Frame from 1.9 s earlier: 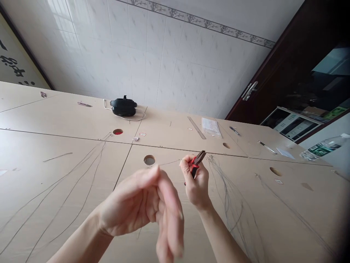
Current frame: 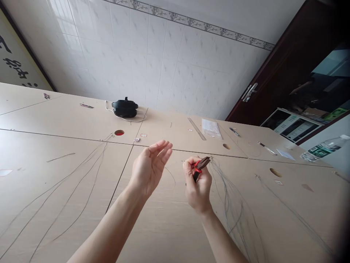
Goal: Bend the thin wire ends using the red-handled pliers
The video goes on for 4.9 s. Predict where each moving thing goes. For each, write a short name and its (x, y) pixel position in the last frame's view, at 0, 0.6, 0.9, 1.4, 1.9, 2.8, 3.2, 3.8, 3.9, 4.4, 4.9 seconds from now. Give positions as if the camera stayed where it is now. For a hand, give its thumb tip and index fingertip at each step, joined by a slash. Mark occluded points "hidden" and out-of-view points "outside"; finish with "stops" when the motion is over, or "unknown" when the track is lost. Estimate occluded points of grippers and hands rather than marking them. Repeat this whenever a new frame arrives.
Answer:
red-handled pliers: (199, 169) (199, 168) (197, 168) (197, 168) (197, 168) (190, 164) (180, 164) (181, 163) (182, 164) (181, 164) (184, 164)
thin wire strand: (174, 162) (183, 162) (181, 163) (181, 163) (181, 163) (173, 155) (171, 153) (176, 157) (177, 157) (177, 160) (180, 160)
left hand: (159, 148)/(164, 143) (179, 154)/(185, 163) (176, 161)/(177, 169) (177, 161)/(176, 168) (178, 161)/(177, 169) (170, 154)/(169, 160) (167, 152)/(164, 159) (174, 156)/(173, 163) (175, 157)/(174, 164) (175, 158)/(174, 165) (177, 160)/(179, 165)
right hand: (187, 163)/(187, 172) (186, 162)/(186, 172) (185, 162)/(186, 172) (185, 163)/(186, 173) (185, 163)/(186, 172) (185, 166)/(184, 163) (182, 171)/(179, 165) (183, 172)/(181, 170) (183, 172)/(182, 171) (181, 169)/(184, 176) (184, 167)/(185, 174)

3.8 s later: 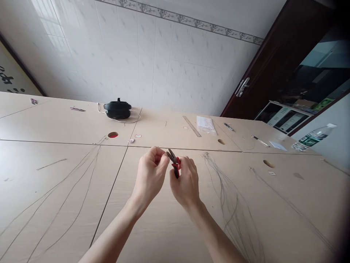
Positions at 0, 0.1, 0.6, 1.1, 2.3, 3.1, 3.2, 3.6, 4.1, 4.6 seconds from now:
right hand: (177, 171)/(174, 169) (177, 170)/(176, 170) (175, 168)/(177, 175) (177, 166)/(178, 173) (177, 164)/(180, 171) (178, 165)/(180, 171) (178, 165)/(181, 171) (179, 165)/(181, 171) (178, 165)/(181, 172) (176, 168)/(178, 173)

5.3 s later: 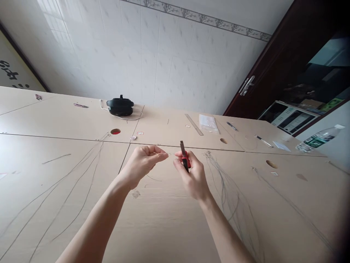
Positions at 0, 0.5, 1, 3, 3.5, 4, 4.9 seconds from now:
red-handled pliers: (185, 157) (187, 158) (188, 159) (195, 154) (206, 148) (190, 159) (201, 152)
thin wire strand: (170, 155) (174, 160) (174, 162) (160, 148) (149, 182) (169, 162) (166, 147)
left hand: (168, 155)/(165, 161) (172, 160)/(171, 164) (173, 164)/(172, 163) unknown
right hand: (175, 160)/(176, 158) (176, 160)/(179, 168) (176, 161)/(179, 168) (186, 154)/(188, 161) (196, 150)/(198, 156) (179, 161)/(183, 168) (190, 153)/(193, 160)

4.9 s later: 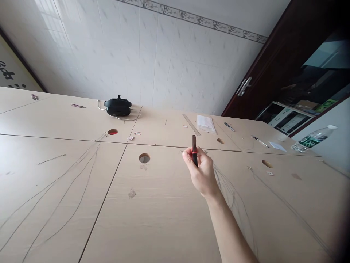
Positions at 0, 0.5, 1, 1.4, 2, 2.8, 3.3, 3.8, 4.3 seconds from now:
red-handled pliers: (195, 152) (187, 156) (178, 163) (179, 161) (178, 162) (178, 164) (178, 165) (181, 161) (182, 161)
thin wire strand: (161, 147) (159, 156) (147, 200) (160, 177) (153, 197) (154, 206) stops
right hand: (184, 153)/(187, 160) (177, 157)/(180, 164) (168, 166)/(171, 172) (170, 164)/(173, 170) (168, 163)/(170, 170) (167, 164)/(171, 171) (169, 164)/(172, 170) stops

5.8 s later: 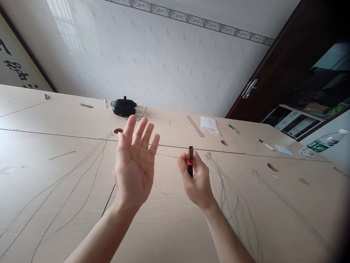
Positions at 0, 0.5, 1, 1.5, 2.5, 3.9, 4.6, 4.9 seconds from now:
red-handled pliers: (190, 161) (190, 163) (189, 163) (189, 162) (180, 159) (177, 161) (180, 159) (180, 159)
thin wire strand: (167, 156) (176, 159) (175, 160) (175, 160) (164, 151) (171, 156) (176, 158) (176, 158)
left hand: (125, 132)/(140, 116) (172, 146)/(178, 158) (168, 159)/(170, 165) (169, 159)/(171, 166) (158, 152)/(157, 157) (167, 156)/(166, 163) (172, 159)/(174, 164) (173, 158)/(175, 163)
right hand: (180, 159)/(181, 165) (178, 159)/(181, 166) (178, 159)/(180, 166) (178, 160)/(180, 166) (181, 165)/(179, 161) (179, 168)/(177, 171) (182, 166)/(181, 169) (183, 165)/(182, 169)

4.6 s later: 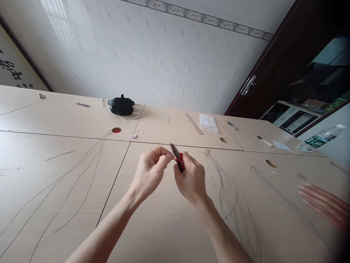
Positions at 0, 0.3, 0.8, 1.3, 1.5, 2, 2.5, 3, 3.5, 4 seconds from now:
red-handled pliers: (178, 158) (178, 158) (177, 158) (177, 158) (175, 160) (173, 161) (183, 158) (178, 164) (184, 162) (181, 162)
thin wire strand: (174, 157) (174, 157) (172, 158) (172, 158) (170, 159) (167, 158) (164, 157) (166, 162) stops
left hand: (170, 158)/(171, 163) (170, 157)/(172, 162) (167, 159)/(168, 164) (167, 159)/(167, 163) (164, 158)/(166, 163) (164, 157)/(162, 162) (160, 156)/(158, 162) (163, 161)/(161, 168) (161, 163)/(161, 169) (160, 161)/(159, 167)
right hand: (180, 165)/(179, 167) (181, 164)/(180, 168) (180, 164)/(179, 167) (179, 164)/(177, 167) (178, 165)/(175, 167) (177, 166)/(173, 167) (174, 160)/(173, 159) (169, 164)/(169, 167) (172, 163)/(173, 164) (171, 162)/(175, 169)

